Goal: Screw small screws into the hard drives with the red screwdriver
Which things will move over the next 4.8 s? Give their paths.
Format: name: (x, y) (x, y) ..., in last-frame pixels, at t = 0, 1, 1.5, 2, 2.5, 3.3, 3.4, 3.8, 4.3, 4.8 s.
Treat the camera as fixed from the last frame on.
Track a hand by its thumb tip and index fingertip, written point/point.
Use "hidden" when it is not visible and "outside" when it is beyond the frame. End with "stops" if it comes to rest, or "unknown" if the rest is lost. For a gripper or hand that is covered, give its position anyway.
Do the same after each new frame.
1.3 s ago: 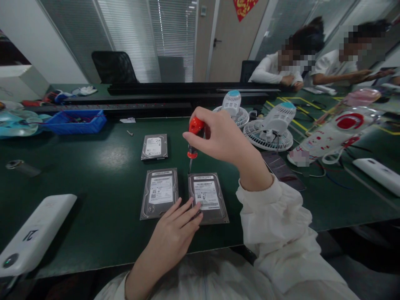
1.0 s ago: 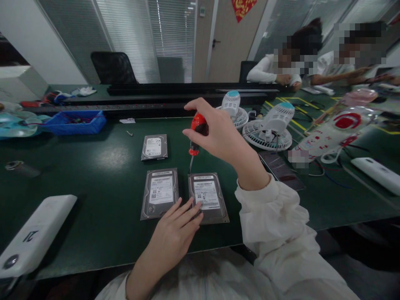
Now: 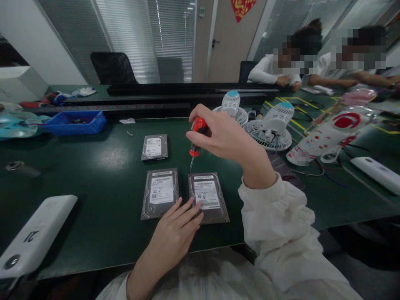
red and black screwdriver: (196, 144) (199, 145) (235, 135) (243, 181) (240, 188) (231, 185) stops
small screw: hidden hidden hidden hidden hidden hidden hidden hidden (225, 157) (216, 172)
right hand: (189, 133)/(190, 126) (187, 138)/(205, 132) (235, 144)/(252, 137) (242, 189)/(249, 194) (238, 194)/(239, 195) (223, 150)/(224, 146) (219, 151)/(221, 146) (219, 151)/(220, 146) (222, 157)/(223, 159) (217, 172)/(216, 175)

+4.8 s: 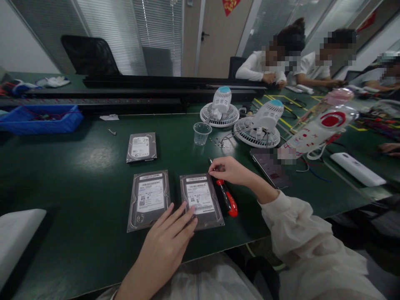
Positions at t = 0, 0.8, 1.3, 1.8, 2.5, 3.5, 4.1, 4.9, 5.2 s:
red and black screwdriver: (224, 191) (224, 191) (224, 191) (225, 194) (263, 156) (239, 142) (239, 145) (236, 148) (237, 151)
right hand: (210, 173)/(209, 176) (209, 174)/(208, 176) (220, 171)/(218, 173) (228, 215)/(217, 200) (261, 149)/(271, 137) (243, 135)/(239, 116) (242, 136)/(236, 119) (216, 132)/(218, 123) (224, 133)/(216, 129)

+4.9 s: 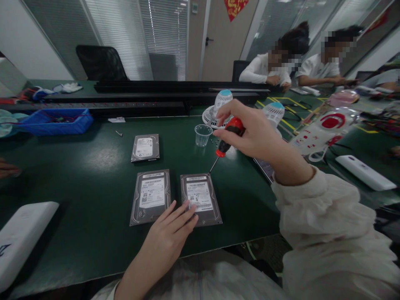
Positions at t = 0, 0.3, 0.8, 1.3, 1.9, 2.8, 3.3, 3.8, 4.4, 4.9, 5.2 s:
right hand: (213, 133)/(215, 125) (220, 134)/(213, 130) (225, 128)/(218, 124) (228, 130)/(218, 117) (222, 132)/(219, 123) (211, 136)/(217, 130) (217, 140)/(219, 129) (219, 135)/(224, 129) (220, 132)/(220, 126) (223, 128)/(229, 130) (225, 130)/(221, 122)

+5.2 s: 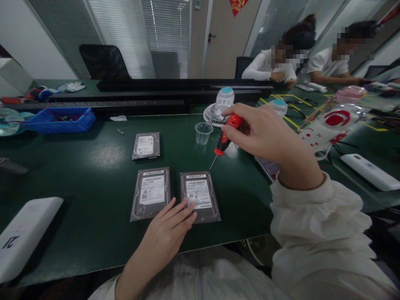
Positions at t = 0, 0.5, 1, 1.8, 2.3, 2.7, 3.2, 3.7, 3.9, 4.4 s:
right hand: (224, 128)/(220, 120) (225, 133)/(225, 130) (217, 131)/(218, 121) (217, 129)/(215, 120) (224, 132)/(212, 116) (228, 130)/(221, 119) (232, 133)/(226, 122) (224, 136)/(220, 114) (214, 135)/(219, 120) (218, 138)/(220, 116)

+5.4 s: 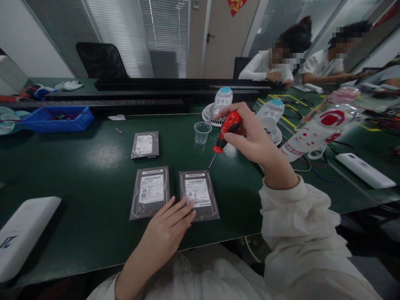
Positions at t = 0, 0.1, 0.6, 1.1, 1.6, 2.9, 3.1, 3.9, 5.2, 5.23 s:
right hand: (219, 135)/(215, 117) (219, 136)/(215, 116) (214, 134)/(221, 119) (218, 138)/(222, 120) (231, 128)/(218, 113) (224, 124)/(222, 121) (227, 129)/(222, 118) (221, 134)/(225, 122) (221, 138)/(226, 123) (219, 137)/(226, 123)

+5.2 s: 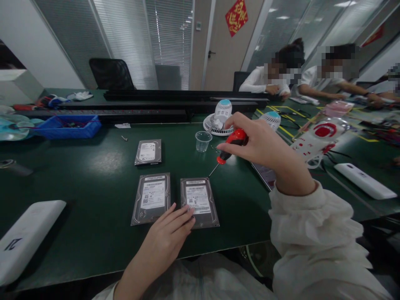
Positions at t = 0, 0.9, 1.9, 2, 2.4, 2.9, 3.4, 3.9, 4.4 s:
right hand: (218, 147)/(224, 134) (229, 146)/(226, 134) (220, 147)/(225, 134) (220, 149)/(224, 137) (225, 146)/(234, 141) (223, 148)/(232, 141) (227, 149)/(214, 140) (221, 144)/(219, 135) (229, 149)/(219, 138)

